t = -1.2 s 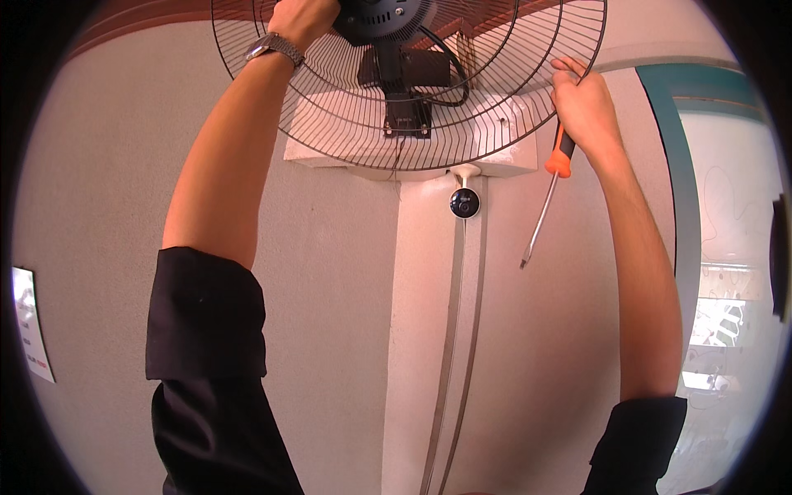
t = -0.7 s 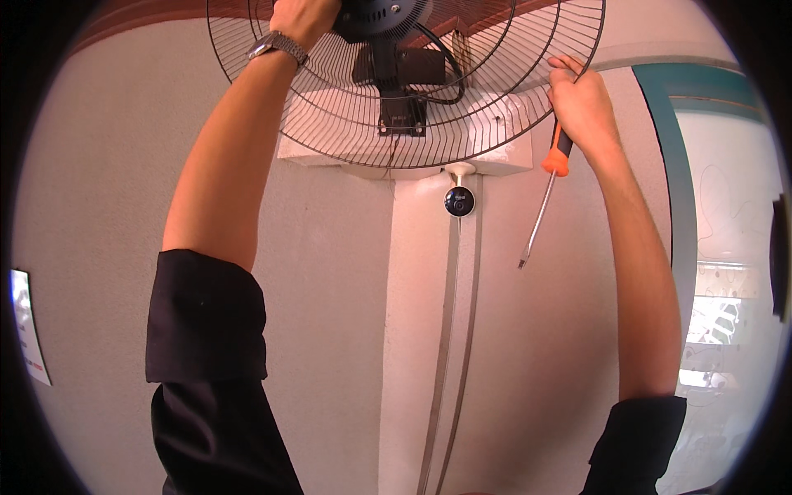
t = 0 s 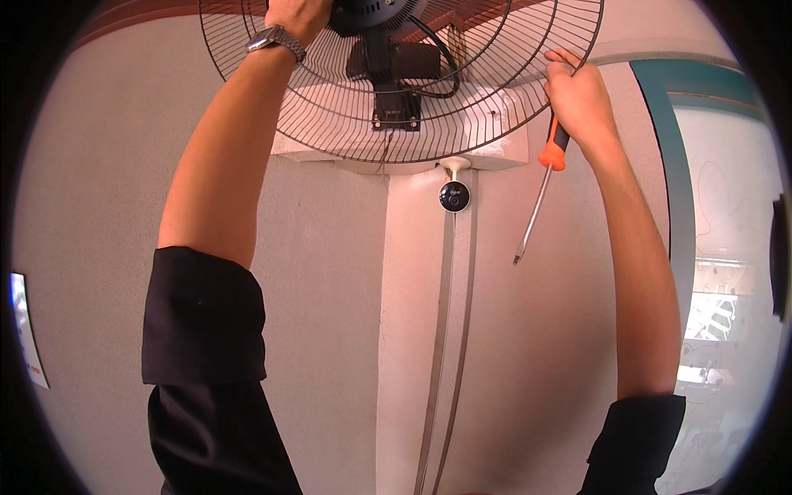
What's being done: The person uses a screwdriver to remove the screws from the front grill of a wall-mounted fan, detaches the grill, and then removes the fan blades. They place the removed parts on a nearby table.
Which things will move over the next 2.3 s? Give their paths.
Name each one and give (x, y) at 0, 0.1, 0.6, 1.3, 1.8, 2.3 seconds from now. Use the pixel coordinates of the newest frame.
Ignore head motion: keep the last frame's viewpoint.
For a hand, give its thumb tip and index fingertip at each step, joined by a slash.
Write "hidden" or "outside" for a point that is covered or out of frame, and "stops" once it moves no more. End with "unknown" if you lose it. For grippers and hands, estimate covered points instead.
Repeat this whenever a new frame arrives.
left hand: outside outside outside outside outside (374, 9)/(367, 10)

